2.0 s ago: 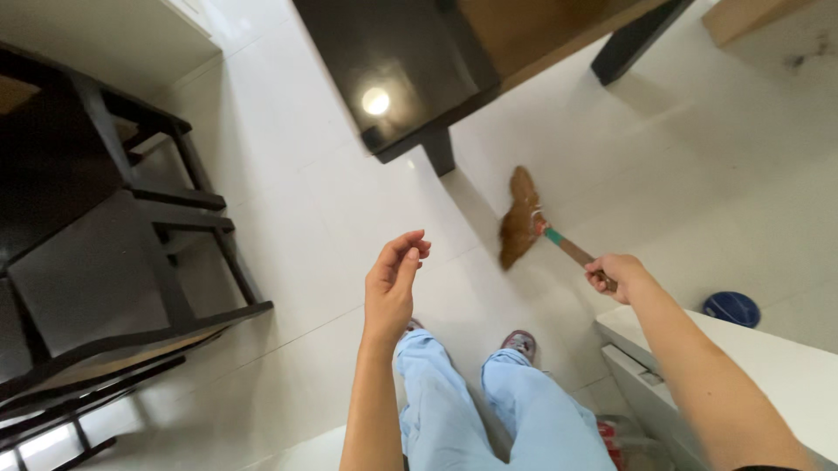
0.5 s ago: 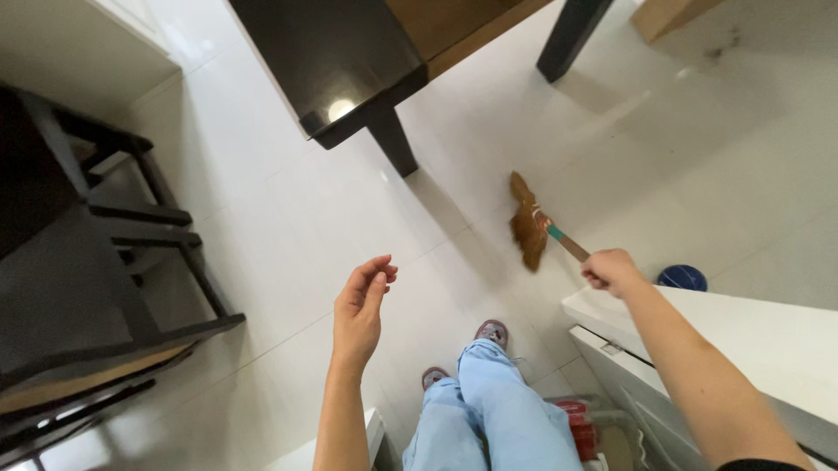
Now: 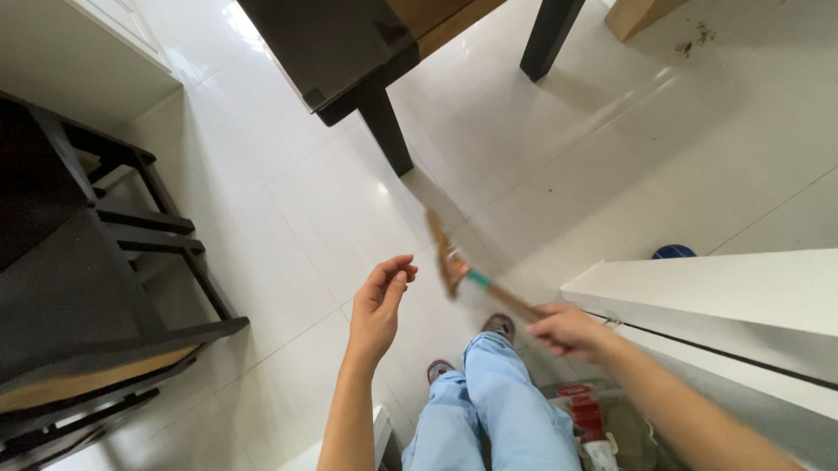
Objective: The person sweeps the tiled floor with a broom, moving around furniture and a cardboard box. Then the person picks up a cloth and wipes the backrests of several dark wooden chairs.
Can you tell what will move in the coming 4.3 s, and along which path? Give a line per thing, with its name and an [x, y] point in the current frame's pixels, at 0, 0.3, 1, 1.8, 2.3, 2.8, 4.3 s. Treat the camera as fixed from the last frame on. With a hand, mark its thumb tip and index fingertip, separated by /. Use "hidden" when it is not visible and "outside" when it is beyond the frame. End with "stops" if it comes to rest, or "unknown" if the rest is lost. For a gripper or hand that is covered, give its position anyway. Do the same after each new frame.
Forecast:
straw broom with wooden handle and green band: [478, 279] [434, 318] [626, 202] [495, 156] [548, 91] [647, 51] [568, 55]
left hand: [401, 275]/[411, 260] [403, 277]/[412, 262] [478, 218]/[484, 205] [509, 42]/[515, 34] outside outside outside
right hand: [533, 330]/[526, 317] [478, 342]/[477, 336] [638, 243]/[632, 242] [530, 179]/[526, 173] [587, 110]/[588, 114] [644, 89]/[645, 92] [613, 72]/[610, 77]

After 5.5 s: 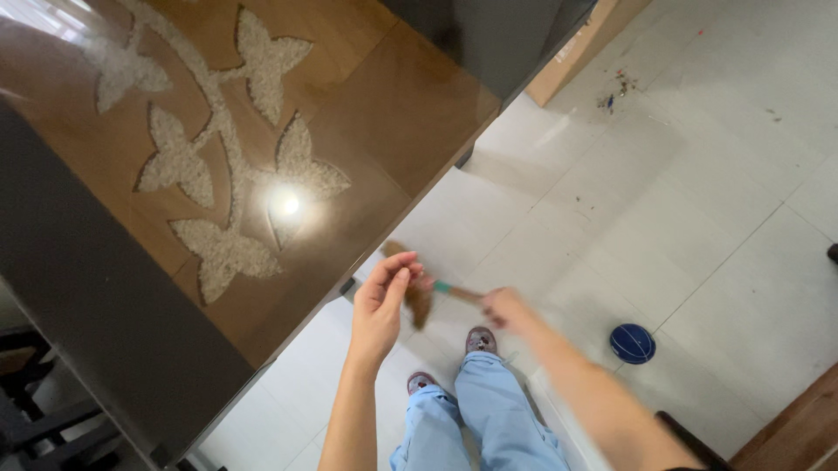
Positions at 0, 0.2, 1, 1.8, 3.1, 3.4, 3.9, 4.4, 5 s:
straw broom with wooden handle and green band: [443, 287] [520, 239] [645, 279] [762, 216] [678, 241] [737, 199] [727, 292] [754, 239] [704, 210]
left hand: [403, 273]/[413, 258] [414, 265]/[424, 250] [618, 232]/[630, 220] [717, 227]/[725, 214] [714, 246]/[719, 234] [719, 250]/[724, 237] [736, 257]/[742, 244] [739, 266]/[740, 250] [630, 231]/[638, 214]
right hand: [482, 298]/[481, 302] [565, 262]/[566, 264] [728, 340]/[713, 312] [796, 264]/[789, 248] [730, 273]/[716, 263] [767, 253]/[755, 235] [808, 360]/[797, 335] [797, 305]/[781, 279] [768, 257]/[751, 249]

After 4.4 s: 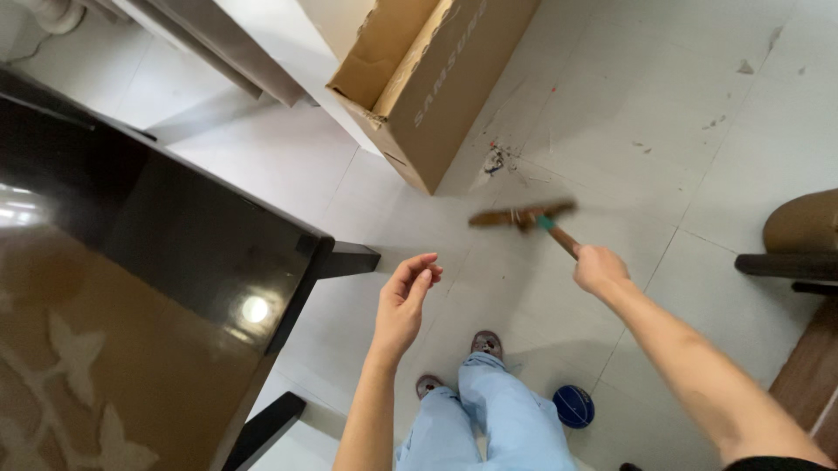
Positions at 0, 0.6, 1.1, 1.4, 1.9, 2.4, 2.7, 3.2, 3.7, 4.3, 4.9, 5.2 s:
straw broom with wooden handle and green band: [545, 222] [465, 219] [382, 285] [411, 214] [470, 113] [352, 79] [267, 45] [225, 7] [208, 20] [229, 26] [218, 15] [210, 7]
left hand: [426, 274]/[434, 259] [317, 275]/[325, 259] [228, 278]/[237, 261] [231, 264]/[239, 249] [273, 175]/[279, 160] [222, 92]/[229, 80] [177, 49]/[184, 39] [116, 9]/outside outside outside outside outside
right hand: [586, 271]/[576, 250] [512, 246]/[511, 239] [409, 278]/[414, 284] [441, 225]/[444, 230] [498, 124]/[490, 123] [372, 53]/[378, 52] [273, 5]/[279, 8] outside outside [258, 36]/[252, 32] [250, 27]/[250, 22] [244, 21]/[244, 17]

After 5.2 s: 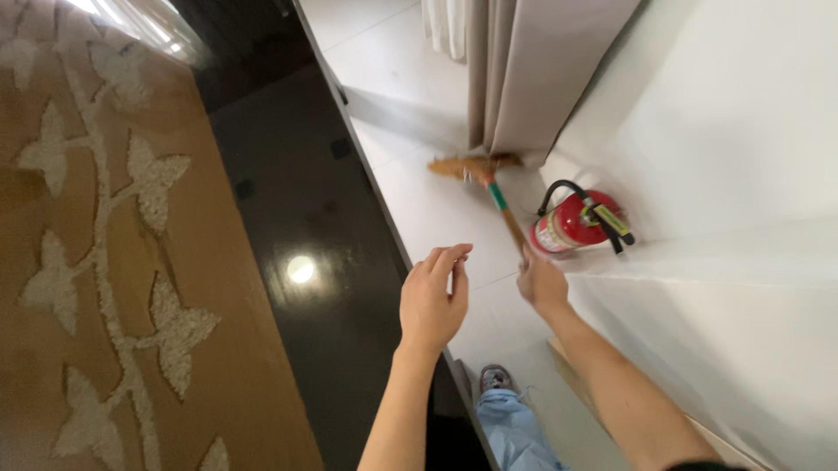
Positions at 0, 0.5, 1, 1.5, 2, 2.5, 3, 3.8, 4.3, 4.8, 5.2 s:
straw broom with wooden handle and green band: [498, 196] [493, 199] [518, 242] [503, 280] [523, 362] [538, 299] [543, 380] outside outside outside outside
left hand: [460, 265]/[467, 247] [485, 313]/[485, 296] [475, 272]/[474, 257] [490, 232]/[495, 220] [509, 325]/[516, 311] [565, 430]/[575, 415] outside outside outside outside outside
right hand: [524, 263]/[525, 247] [524, 242]/[523, 234] [524, 297]/[528, 292] [513, 333]/[514, 327] [552, 408]/[546, 393] [563, 358]/[556, 344] [563, 446]/[561, 433] outside outside outside [650, 431]/[634, 453]

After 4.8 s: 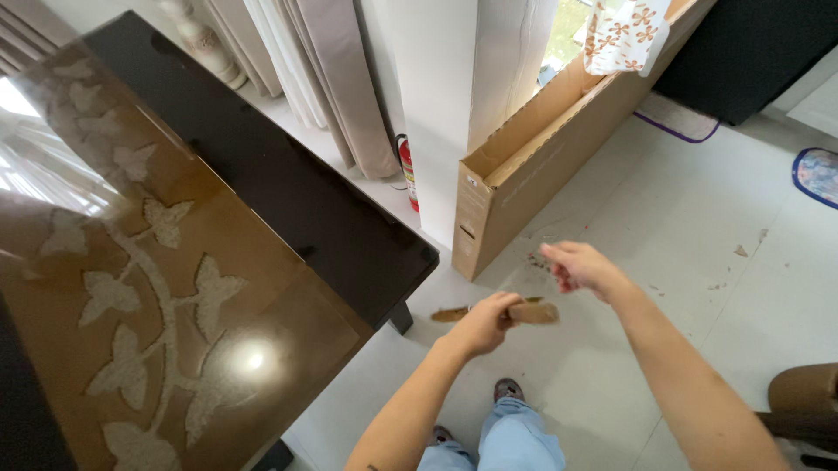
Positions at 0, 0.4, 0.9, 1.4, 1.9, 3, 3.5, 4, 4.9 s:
straw broom with wooden handle and green band: [504, 314] [513, 263] [504, 209] [473, 173] [416, 186] [349, 214] [376, 214] [431, 207] [437, 206]
left hand: [514, 323]/[524, 309] [519, 284]/[541, 274] [508, 248]/[550, 232] [451, 162]/[454, 146] [372, 143]/[361, 136] [279, 162]/[291, 145] [348, 177]/[353, 155] [433, 163]/[443, 146] [424, 117]/[421, 104]
right hand: [545, 249]/[541, 261] [507, 249]/[514, 272] [483, 201]/[492, 211] [447, 154]/[448, 161] [374, 165]/[373, 170] [275, 179]/[284, 173] [327, 179]/[323, 161] [374, 161]/[367, 138] [373, 153]/[363, 115]

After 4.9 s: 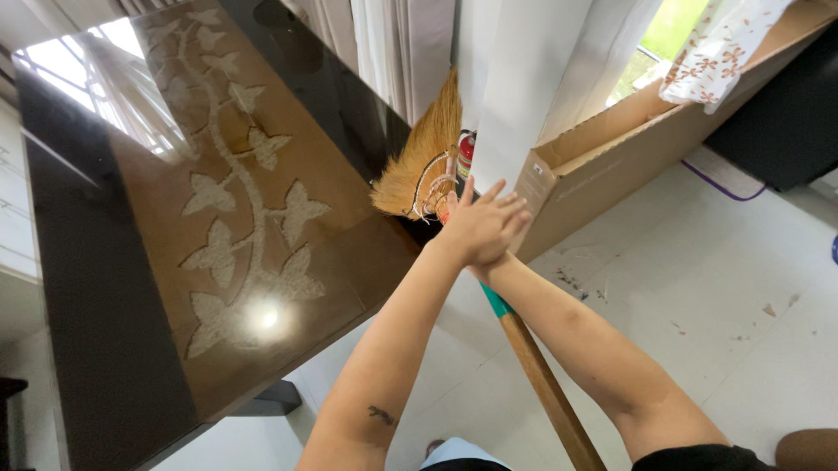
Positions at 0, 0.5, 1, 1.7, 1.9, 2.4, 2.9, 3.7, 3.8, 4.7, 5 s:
straw broom with wooden handle and green band: [495, 298] [459, 317] [380, 336] [223, 374] [192, 369] [233, 320] [420, 229] [560, 257] [567, 266] [602, 398] [611, 358]
left hand: [524, 220]/[522, 200] [403, 221]/[398, 198] [317, 290]/[337, 291] [181, 344]/[201, 338] [151, 343]/[165, 333] [197, 326]/[220, 316] [288, 319]/[304, 308] [419, 295]/[433, 288] [426, 290]/[442, 286] [525, 281]/[537, 286] [536, 250]/[546, 253]
right hand: [452, 220]/[457, 182] [408, 250]/[411, 222] [322, 284]/[331, 244] [228, 426]/[232, 373] [244, 442]/[246, 404] [292, 390]/[294, 345] [434, 306]/[449, 273] [601, 325]/[571, 325] [612, 328]/[571, 321] [632, 397]/[624, 409] [649, 366]/[635, 371]

